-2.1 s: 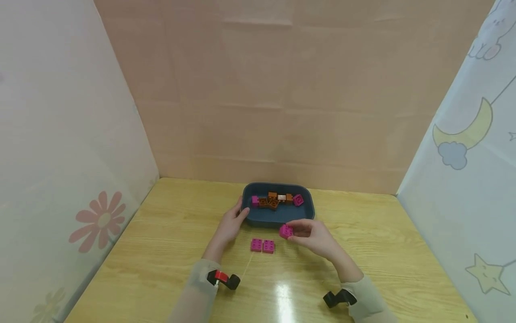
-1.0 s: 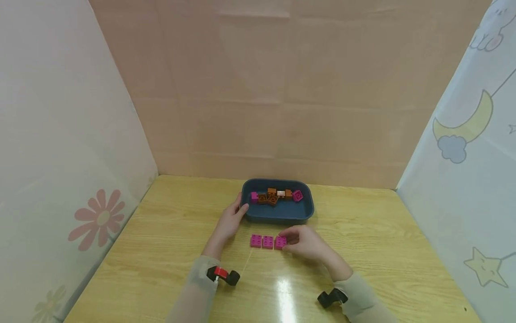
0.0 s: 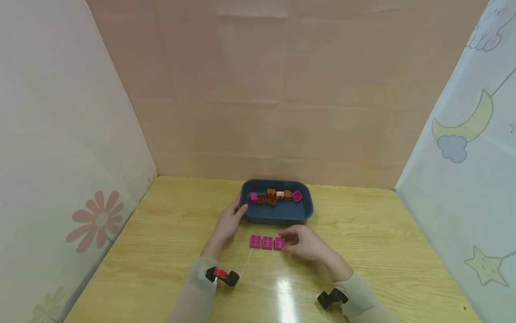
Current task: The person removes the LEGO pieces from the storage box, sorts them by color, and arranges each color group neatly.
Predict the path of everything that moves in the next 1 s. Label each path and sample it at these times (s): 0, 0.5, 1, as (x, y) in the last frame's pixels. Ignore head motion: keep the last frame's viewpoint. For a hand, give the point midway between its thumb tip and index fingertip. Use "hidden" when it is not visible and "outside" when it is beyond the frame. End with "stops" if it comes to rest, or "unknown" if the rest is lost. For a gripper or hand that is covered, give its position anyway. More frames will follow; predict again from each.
right hand: (285, 246) (286, 217) (265, 198)

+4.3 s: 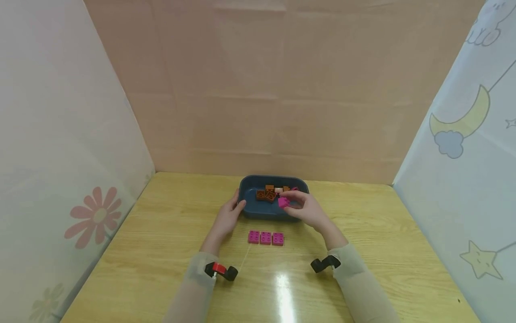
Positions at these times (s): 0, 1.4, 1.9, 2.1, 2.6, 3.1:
pink square LEGO brick: (284, 202) (294, 238) (291, 239) stops
right hand: (286, 203) (297, 242) (291, 244) (291, 244) (291, 244) (297, 230)

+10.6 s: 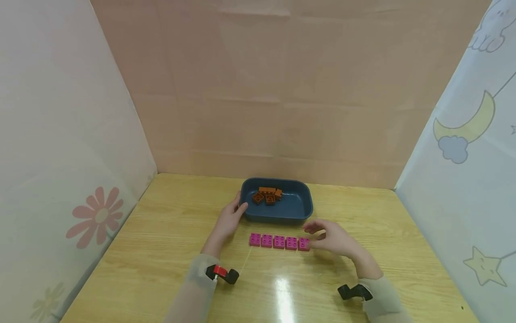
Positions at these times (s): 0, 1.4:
right hand: (309, 239) (285, 192)

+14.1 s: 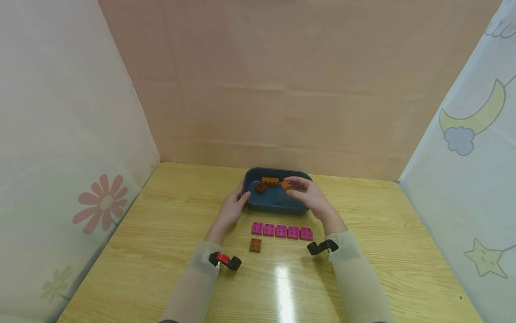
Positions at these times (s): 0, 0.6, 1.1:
orange square LEGO brick: (287, 185) (287, 199) (281, 219)
right hand: (290, 186) (291, 201) (283, 223)

